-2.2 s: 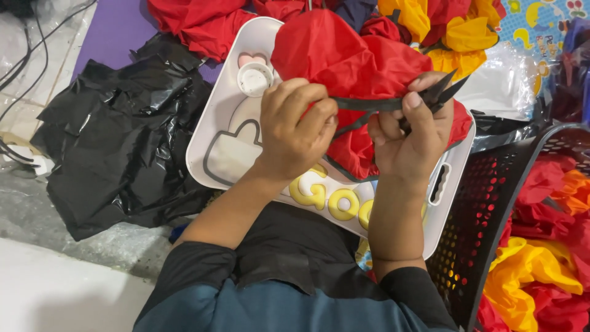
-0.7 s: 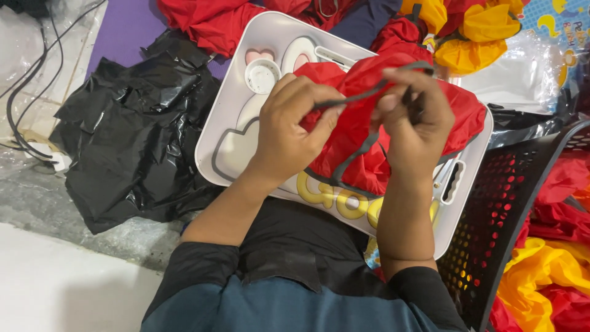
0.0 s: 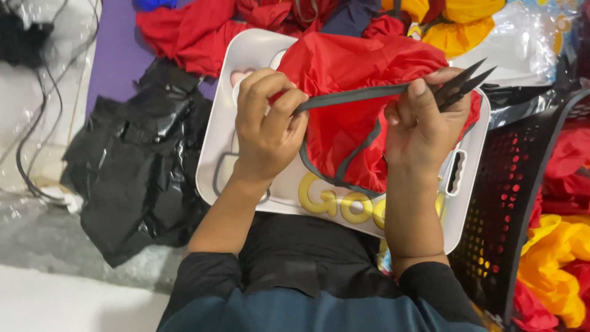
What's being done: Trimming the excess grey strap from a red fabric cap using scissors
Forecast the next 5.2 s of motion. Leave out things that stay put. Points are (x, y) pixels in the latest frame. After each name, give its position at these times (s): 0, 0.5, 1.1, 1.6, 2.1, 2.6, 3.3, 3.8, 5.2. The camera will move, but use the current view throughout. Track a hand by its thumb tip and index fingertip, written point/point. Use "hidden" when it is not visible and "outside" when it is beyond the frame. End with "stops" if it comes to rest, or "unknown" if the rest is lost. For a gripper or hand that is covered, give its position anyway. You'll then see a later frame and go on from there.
red fabric cap with grey trim: (361, 106) (413, 121) (400, 124) (401, 126) (400, 128) (406, 130) (432, 115) (419, 127) (398, 125)
black thread snips: (456, 88) (469, 92) (449, 79) (408, 87) (407, 91) (439, 104) (502, 135) (487, 116) (379, 98)
left hand: (293, 90)/(308, 95) (355, 83)/(363, 85) (359, 92)/(343, 86) (348, 84)/(326, 86) (363, 93)/(362, 70) (376, 93)/(380, 88) (353, 89)/(348, 94) (374, 133)/(381, 111) (370, 101)/(372, 58)
right hand: (420, 82)/(433, 82) (441, 81)/(442, 82) (421, 69)/(429, 62) (389, 91)/(422, 59) (401, 91)/(414, 75) (428, 112)/(445, 98) (464, 106)/(481, 97) (448, 91)/(460, 83) (381, 103)/(391, 85)

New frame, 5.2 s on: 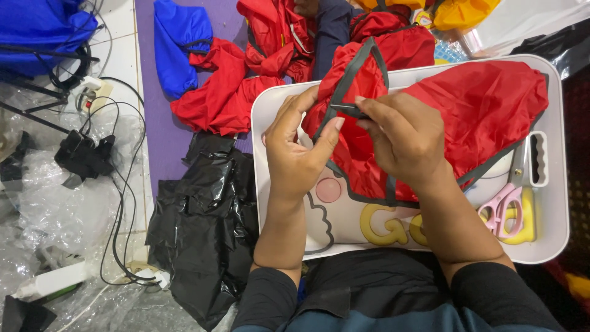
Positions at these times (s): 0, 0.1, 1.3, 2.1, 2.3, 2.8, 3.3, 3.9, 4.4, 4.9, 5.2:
red fabric cap with grey trim: (378, 129) (379, 129) (393, 121) (387, 127) (386, 127) (387, 111) (387, 101) (376, 94) (363, 107) (362, 125) (358, 129)
black thread snips: (355, 111) (359, 108) (445, 103) (445, 90) (441, 90) (402, 151) (394, 110) (507, 95) (450, 87) (401, 105) (364, 113)
left hand: (344, 119)/(328, 85) (345, 120)/(328, 84) (330, 128)/(325, 122) (321, 138)/(325, 140) (328, 135)/(325, 128) (305, 113)/(299, 108) (344, 117)/(355, 120) (295, 133)/(301, 152) (344, 132)/(347, 117) (320, 132)/(333, 120) (318, 130)/(329, 115)
right hand: (358, 115)/(360, 96) (359, 113)/(361, 95) (393, 104)/(408, 83) (405, 94)/(413, 95) (403, 88)/(407, 85) (367, 143)/(353, 142) (363, 116)/(368, 125) (445, 101)/(471, 102) (413, 95)/(419, 87) (376, 117)/(393, 72) (365, 126)/(368, 95)

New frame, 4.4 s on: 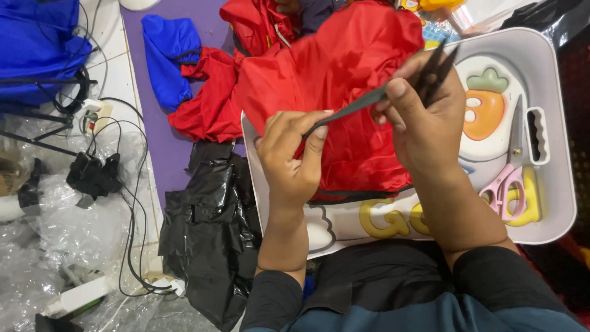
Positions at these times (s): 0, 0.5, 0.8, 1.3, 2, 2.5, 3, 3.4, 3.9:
red fabric cap with grey trim: (346, 101) (348, 119) (345, 124) (345, 125) (355, 119) (363, 95) (361, 82) (347, 83) (333, 80)
black thread snips: (433, 74) (385, 96) (349, 107) (344, 112) (377, 109) (455, 90) (457, 98) (435, 74) (368, 103)
left hand: (329, 129)/(330, 113) (306, 130)/(319, 117) (304, 128)/(315, 111) (317, 131)/(328, 115) (321, 122)/(337, 89) (318, 120)/(304, 97) (307, 128)/(289, 93) (292, 122)/(271, 111) (285, 124)/(256, 112)
right hand: (396, 86)/(402, 76) (362, 111)/(374, 63) (351, 120)/(351, 89) (353, 118)/(351, 96) (371, 118)/(375, 101) (406, 90)/(422, 55) (403, 101)/(413, 78) (388, 85)/(392, 61) (354, 113)/(364, 84)

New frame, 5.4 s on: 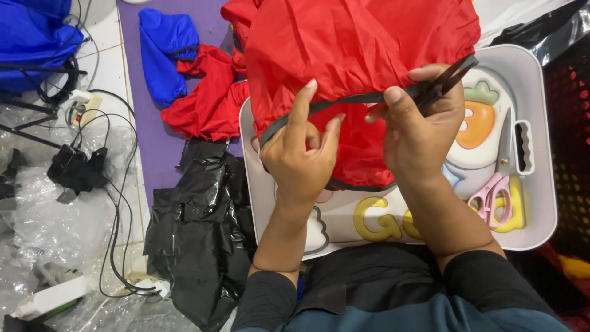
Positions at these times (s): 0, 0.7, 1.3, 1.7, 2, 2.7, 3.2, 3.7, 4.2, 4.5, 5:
red fabric cap with grey trim: (355, 69) (349, 75) (332, 86) (312, 98) (308, 105) (309, 105) (308, 105) (315, 106) (334, 130) (332, 134) (329, 141)
black thread snips: (438, 88) (435, 83) (405, 82) (371, 107) (372, 127) (338, 121) (354, 113) (383, 124) (392, 95) (391, 111) (336, 121)
left hand: (338, 111)/(311, 83) (301, 113)/(275, 90) (292, 120)/(262, 109) (287, 118)/(243, 124) (282, 124)/(242, 123) (296, 123)/(251, 129) (288, 123)/(259, 124) (308, 133)/(308, 111) (317, 130)/(328, 133) (313, 122)/(324, 124) (310, 123)/(326, 130)
right hand: (396, 88)/(417, 78) (391, 86)/(402, 78) (378, 84)/(375, 80) (372, 123)/(361, 93) (373, 150)/(360, 113) (336, 125)/(334, 110) (344, 119)/(351, 97) (360, 111)/(372, 106) (371, 93)/(387, 85) (373, 116)/(388, 79) (338, 127)/(338, 102)

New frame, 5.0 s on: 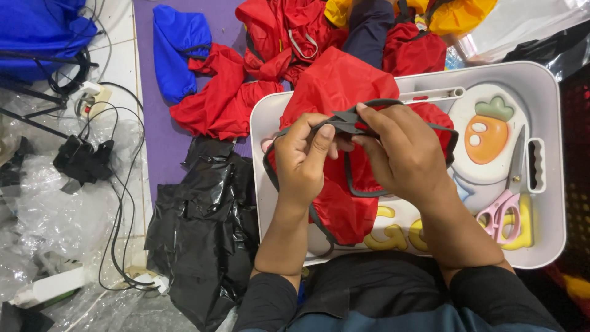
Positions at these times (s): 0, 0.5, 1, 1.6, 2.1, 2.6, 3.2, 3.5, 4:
black thread snips: (355, 124) (355, 124) (356, 128) (366, 118) (360, 125) (358, 123) (362, 126) (359, 124) (358, 121)
left hand: (329, 124)/(343, 132) (333, 130)/(344, 134) (334, 135)/(345, 138) (333, 132)/(346, 136) (333, 127)/(346, 122) (333, 125)/(345, 120) (333, 128)/(345, 119) (337, 127)/(345, 120) (335, 123)/(345, 118)
right hand: (356, 130)/(357, 106) (362, 129)/(362, 110) (365, 134)/(364, 117) (367, 127)/(367, 109) (365, 130)/(365, 112) (360, 127)/(361, 112) (362, 135)/(367, 112) (358, 129)/(360, 112) (355, 131)/(362, 108)

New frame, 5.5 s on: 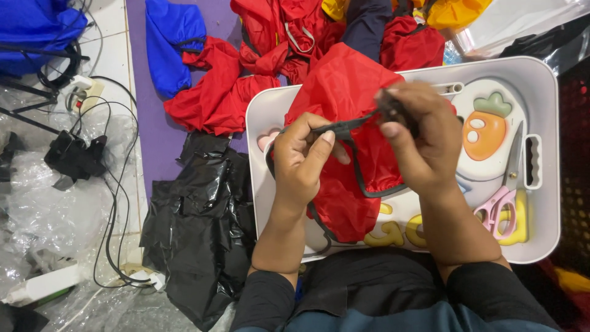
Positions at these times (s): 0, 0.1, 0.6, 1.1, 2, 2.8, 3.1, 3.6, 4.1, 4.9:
red fabric cap with grey trim: (350, 138) (349, 139) (347, 141) (355, 143) (359, 147) (358, 147) (359, 148) stops
black thread snips: (394, 109) (376, 113) (386, 103) (380, 106) (394, 109) (360, 134) stops
left hand: (332, 134)/(341, 137) (329, 129)/(343, 129) (331, 120)/(336, 119) (352, 139)/(335, 109) (355, 141)/(346, 126) (358, 151)/(342, 134) (356, 152)/(341, 134) (358, 152)/(342, 135) (356, 149)/(345, 136) (358, 153)/(344, 140)
right hand: (386, 119)/(392, 91) (366, 127)/(376, 101) (378, 118)/(391, 97) (372, 125)/(387, 101) (386, 123)/(399, 86) (375, 142)/(376, 122) (373, 140)/(376, 123) (374, 139)/(374, 121) (375, 142)/(376, 123) (374, 142)/(371, 124)

